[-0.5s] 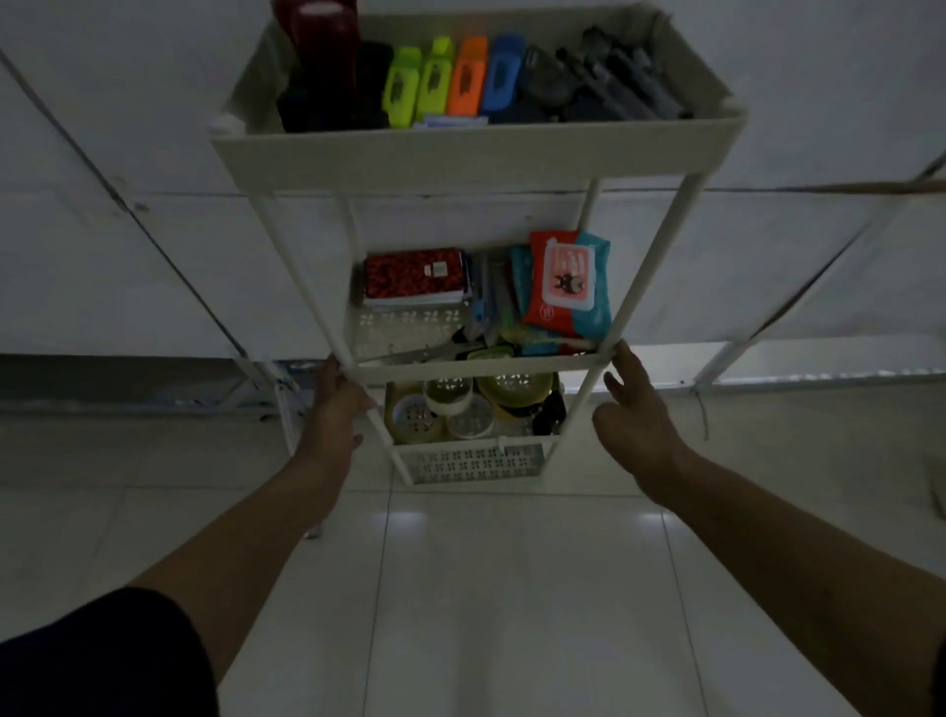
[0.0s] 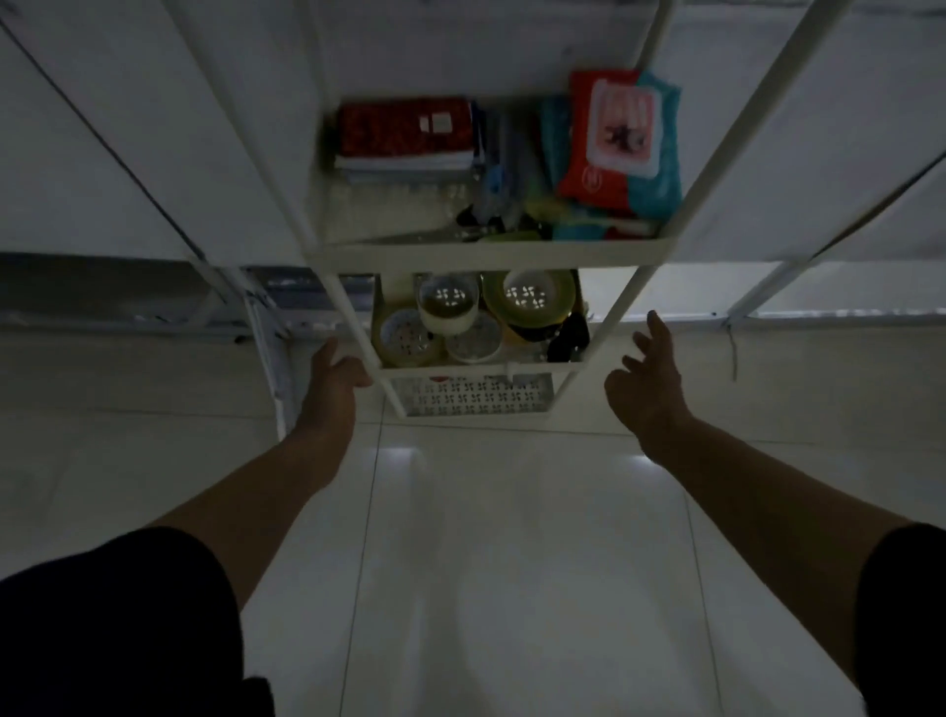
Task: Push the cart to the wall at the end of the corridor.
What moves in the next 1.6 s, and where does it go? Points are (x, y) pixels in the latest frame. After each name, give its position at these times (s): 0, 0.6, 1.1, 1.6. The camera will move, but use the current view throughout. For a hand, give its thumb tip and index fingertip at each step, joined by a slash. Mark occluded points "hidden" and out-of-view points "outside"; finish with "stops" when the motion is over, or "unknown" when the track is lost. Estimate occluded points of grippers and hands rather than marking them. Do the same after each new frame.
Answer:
white multi-tier storage cart: (485, 254) (483, 285) (469, 255) (498, 255)
left hand: (364, 367)/(343, 336) (406, 386)/(384, 355) (390, 385)/(374, 359) (396, 401)/(380, 355)
right hand: (612, 381)/(650, 313) (562, 387)/(583, 345) (557, 402)/(575, 351) (570, 413)/(582, 347)

